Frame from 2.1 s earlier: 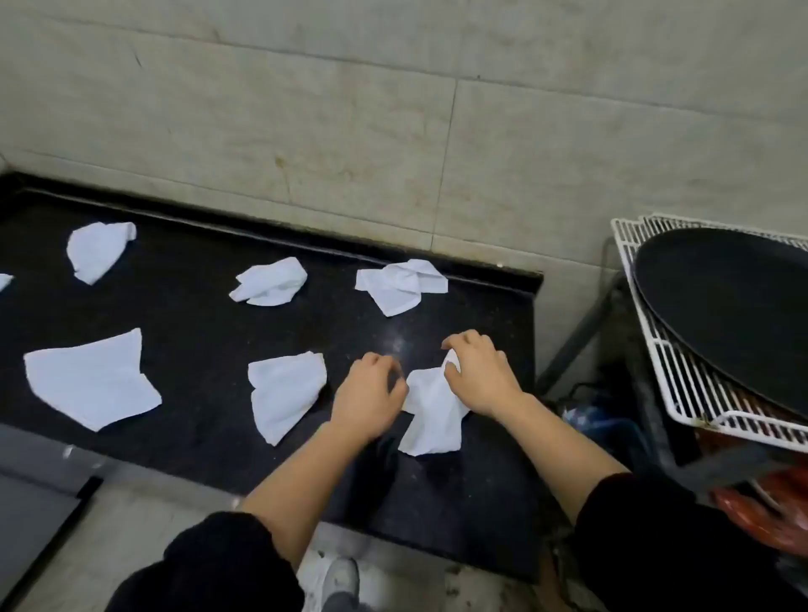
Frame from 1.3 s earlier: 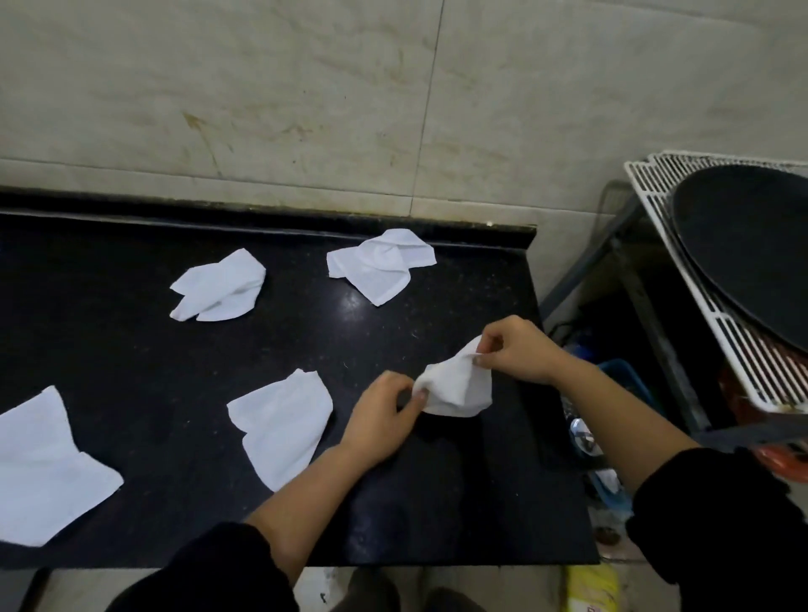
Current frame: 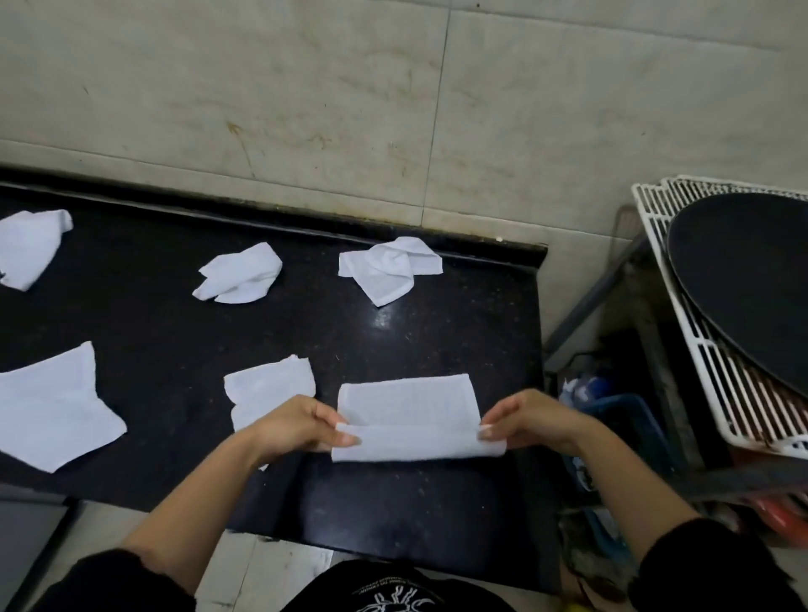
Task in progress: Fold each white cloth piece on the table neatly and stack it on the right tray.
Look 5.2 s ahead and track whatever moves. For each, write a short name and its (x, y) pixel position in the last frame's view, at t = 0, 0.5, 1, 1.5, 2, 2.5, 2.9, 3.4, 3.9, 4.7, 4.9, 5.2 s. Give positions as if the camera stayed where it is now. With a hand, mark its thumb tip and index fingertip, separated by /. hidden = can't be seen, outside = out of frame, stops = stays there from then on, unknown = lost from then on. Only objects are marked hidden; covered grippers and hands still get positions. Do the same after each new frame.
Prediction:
white cloth: (413, 418) (411, 417) (410, 412) (409, 412) (407, 415) (395, 416) (364, 405) (367, 400) (368, 418) (366, 380) (411, 342) (558, 254)
left hand: (353, 445)/(349, 439) (343, 408)/(344, 398) (337, 396)/(339, 399) (358, 437)/(343, 432) (356, 446)/(342, 434) (338, 447)/(342, 437) (340, 446)/(341, 436) (332, 439)/(340, 437) (334, 441)/(332, 435) (366, 398)/(383, 395) (393, 354)/(408, 347) (515, 259)/(521, 251)
right hand: (481, 438)/(480, 432) (468, 392)/(469, 386) (464, 380)/(475, 382) (455, 431)/(489, 426) (459, 435)/(479, 435) (448, 404)/(450, 400) (368, 418)/(370, 412) (343, 429)/(351, 428) (406, 408)/(410, 414) (370, 371)/(371, 360) (419, 325)/(419, 317) (590, 248)/(590, 238)

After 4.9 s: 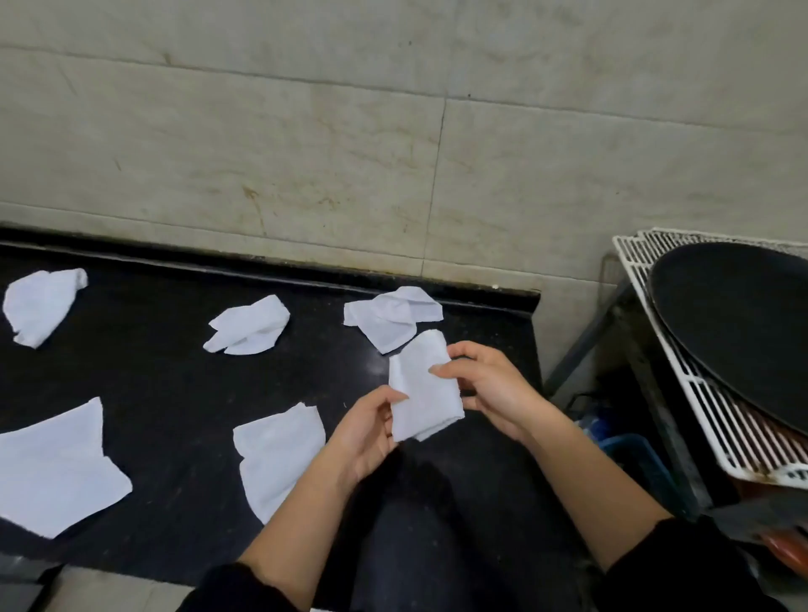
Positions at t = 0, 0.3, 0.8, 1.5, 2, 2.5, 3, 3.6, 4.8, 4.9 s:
white cloth: (424, 386) (555, 301) (786, 295) (759, 342) (752, 341) (752, 341) hidden hidden hidden hidden
white cloth: (278, 454) (278, 454) (278, 454) (278, 454) (278, 454) (278, 454) (269, 451) (267, 447) (230, 324) (222, 312)
left hand: (406, 398)/(419, 391) (518, 306)/(522, 299) (743, 292)/(728, 289) (706, 332)/(697, 332) (702, 296)/(696, 280) (409, 340)/(413, 331) (237, 440)/(240, 437) (276, 463)/(271, 444) (186, 299)/(192, 295) (176, 296)/(183, 297)
right hand: (432, 369)/(430, 361) (584, 295)/(583, 286) outside (786, 346)/(792, 335) (775, 292)/(786, 280) (456, 340)/(456, 332) (321, 414)/(326, 412) (309, 419)/(297, 421) (305, 303)/(314, 305) (308, 301)/(321, 303)

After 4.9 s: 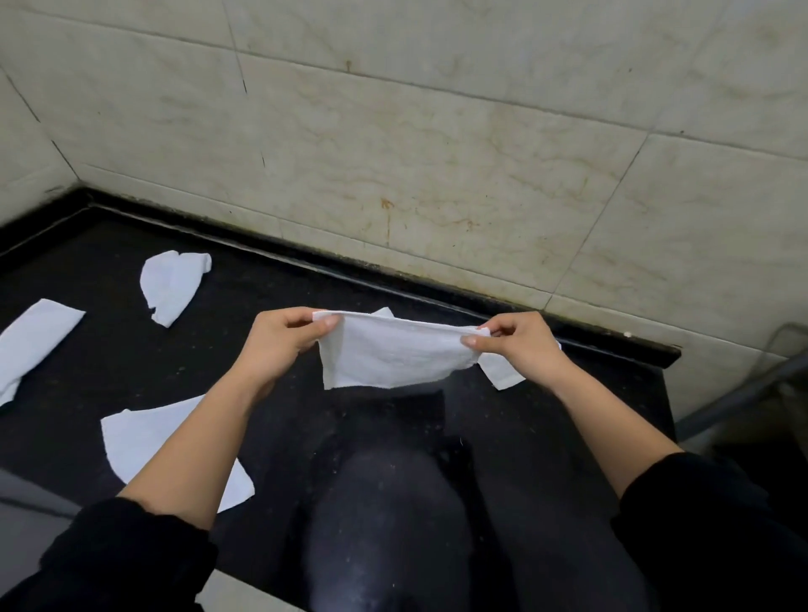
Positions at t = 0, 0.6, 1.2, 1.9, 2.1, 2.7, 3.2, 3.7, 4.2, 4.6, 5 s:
white cloth: (398, 350) (397, 465) (391, 456) (391, 455) (391, 453) (391, 452) (390, 451) (385, 448) (358, 447) stops
left hand: (338, 318)/(340, 317) (340, 498)/(342, 500) (332, 431)/(328, 448) (329, 421)/(319, 431) (332, 431)/(314, 432) (334, 473)/(319, 463) (331, 471)/(319, 465) (327, 466)/(316, 458) (327, 465)/(314, 456) (323, 463)/(316, 453) (316, 459)/(317, 453)
right hand: (463, 339)/(478, 344) (467, 497)/(478, 496) (448, 431)/(453, 430) (446, 418)/(457, 422) (444, 428)/(462, 427) (451, 470)/(473, 467) (446, 456)/(460, 465) (428, 446)/(438, 440) (353, 447)/(359, 443) (339, 459)/(340, 456) (330, 464)/(332, 458)

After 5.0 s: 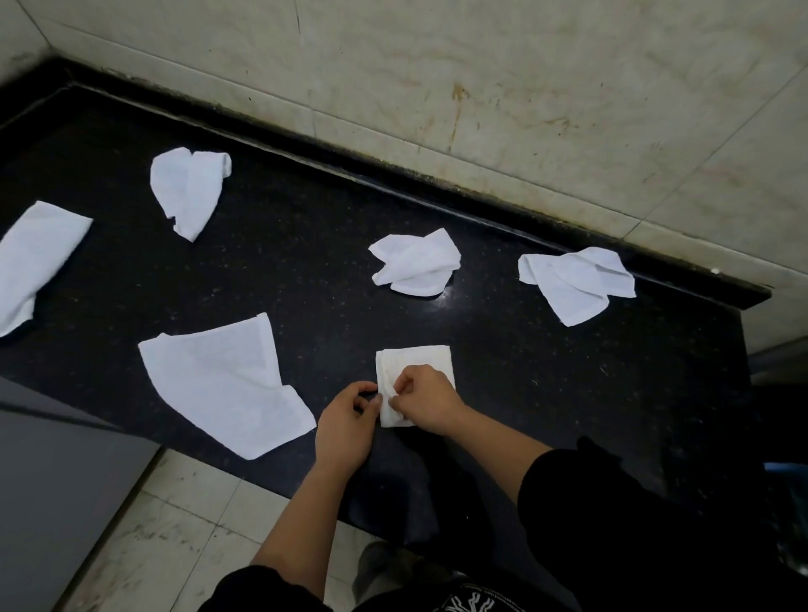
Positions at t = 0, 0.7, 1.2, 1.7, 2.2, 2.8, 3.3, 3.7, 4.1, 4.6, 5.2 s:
white cloth: (410, 374) (416, 387) (413, 386) (405, 368) (462, 366) (784, 359) outside outside outside outside outside
left hand: (378, 394)/(378, 387) (385, 398)/(371, 384) (384, 404)/(372, 385) (386, 383)/(396, 387) (440, 364)/(446, 354) (733, 341)/(726, 316) outside outside outside outside (695, 288)/(691, 268)
right hand: (394, 399)/(394, 393) (466, 379)/(464, 379) (434, 381)/(438, 375) (411, 354)/(420, 348) (491, 360)/(495, 356) (797, 362)/(780, 346) outside outside outside outside (805, 316)/(801, 308)

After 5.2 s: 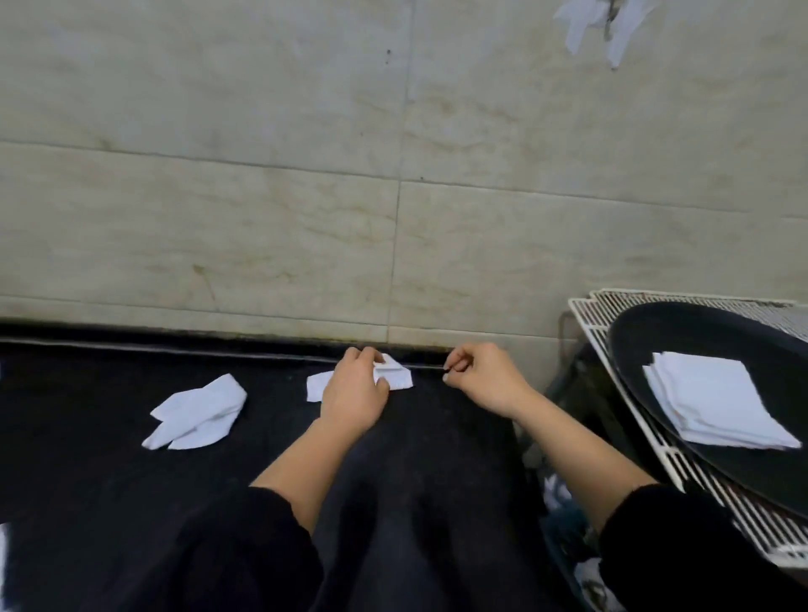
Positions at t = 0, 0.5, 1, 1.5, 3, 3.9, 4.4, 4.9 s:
white cloth: (379, 377) (379, 377) (379, 377) (353, 384) (186, 500) (198, 516) (206, 511) (207, 509)
left hand: (378, 377)/(379, 362) (281, 416)/(287, 407) (356, 426)/(356, 409) (340, 415)/(340, 414) (112, 544)/(85, 571) (117, 546)/(111, 531) (120, 528)/(120, 515) (122, 528)/(116, 512)
right hand: (446, 378)/(444, 372) (359, 420)/(359, 417) (379, 387)/(381, 369) (385, 380)/(383, 387) (277, 491)/(282, 471) (257, 458)/(263, 463) (258, 447)/(266, 454) (263, 446)/(282, 449)

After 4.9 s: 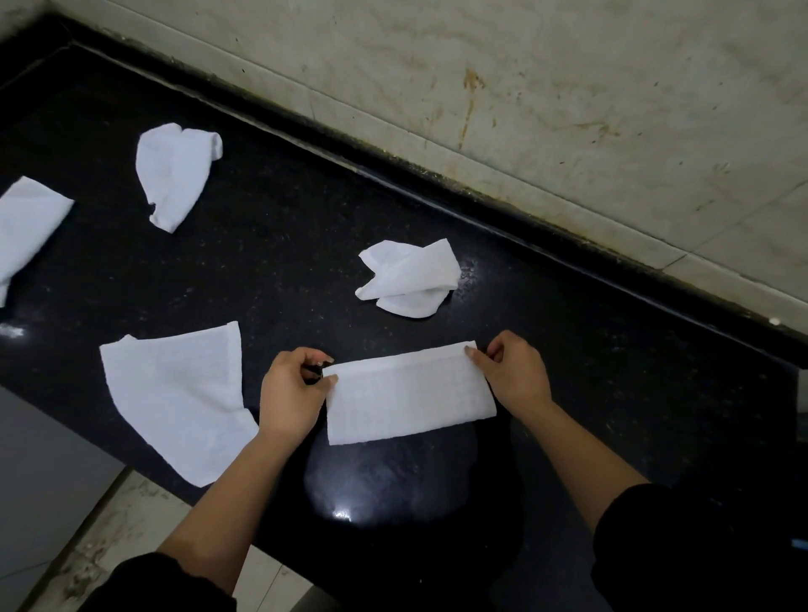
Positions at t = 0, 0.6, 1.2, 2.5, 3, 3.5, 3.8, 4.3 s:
white cloth: (409, 392) (406, 392) (406, 394) (363, 400) (359, 393) (364, 405) (365, 402) (357, 394)
left hand: (333, 376)/(332, 362) (366, 430)/(354, 418) (349, 437)/(342, 426) (332, 431)/(330, 419) (329, 431)/(328, 416) (323, 415)/(320, 410) (330, 422)/(319, 401) (334, 402)/(346, 399)
right hand: (472, 347)/(490, 359) (468, 399)/(496, 406) (468, 408)/(493, 412) (369, 405)/(369, 401) (344, 423)/(342, 414) (415, 384)/(409, 386) (398, 398)/(405, 400) (359, 382)/(358, 368)

